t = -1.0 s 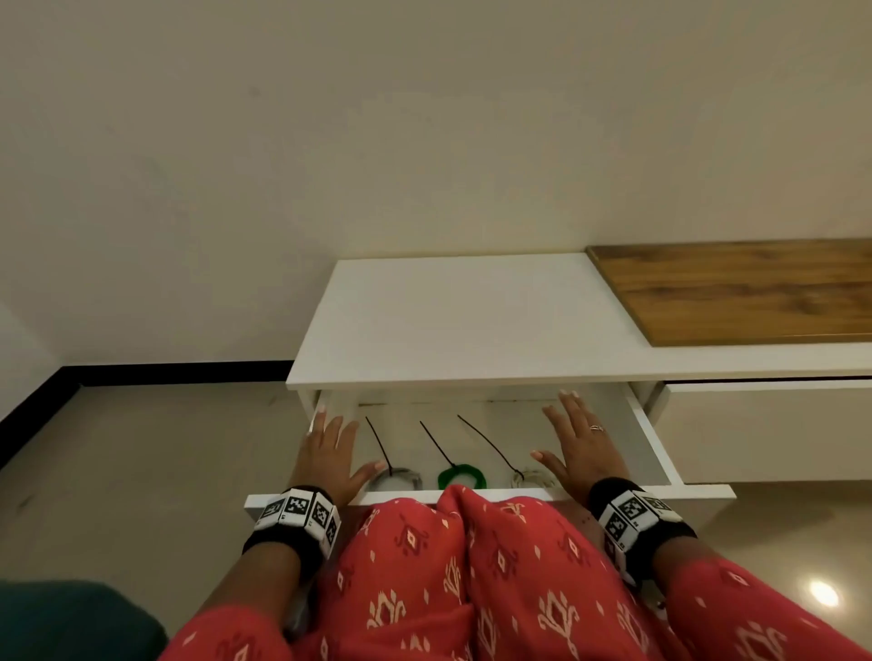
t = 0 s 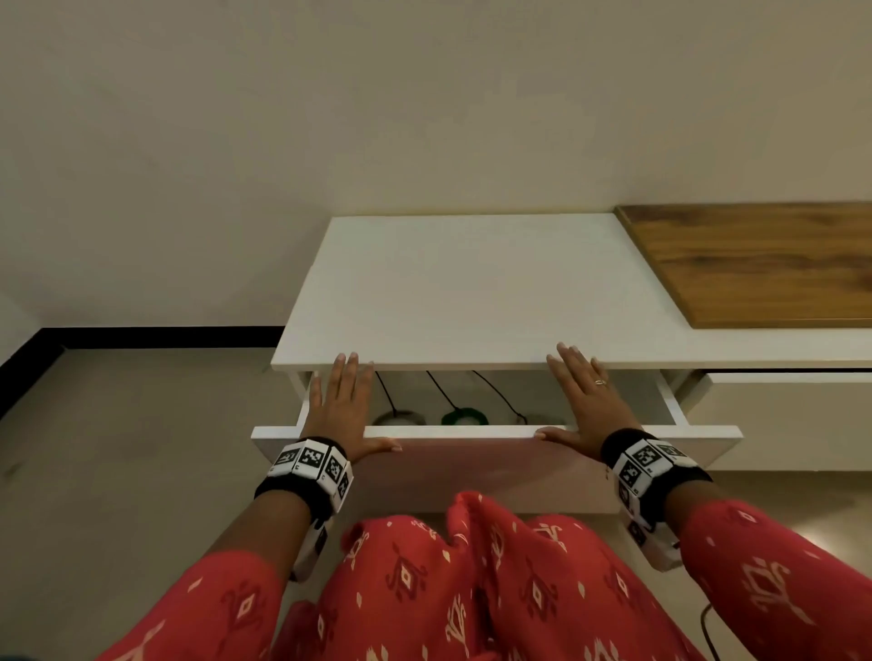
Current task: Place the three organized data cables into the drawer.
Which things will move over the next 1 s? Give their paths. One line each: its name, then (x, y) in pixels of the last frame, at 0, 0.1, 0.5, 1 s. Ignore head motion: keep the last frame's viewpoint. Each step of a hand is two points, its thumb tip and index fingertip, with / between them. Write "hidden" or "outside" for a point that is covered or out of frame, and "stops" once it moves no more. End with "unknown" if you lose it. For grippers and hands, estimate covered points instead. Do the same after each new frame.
white drawer: (490, 459) (488, 451) (483, 419) (479, 409)
left hand: (405, 446)/(368, 358) (405, 431)/(371, 349) (405, 391)/(378, 338) (385, 388)/(378, 348)
right hand: (532, 430)/(545, 357) (532, 426)/(543, 347) (521, 392)/(531, 344) (528, 390)/(531, 344)

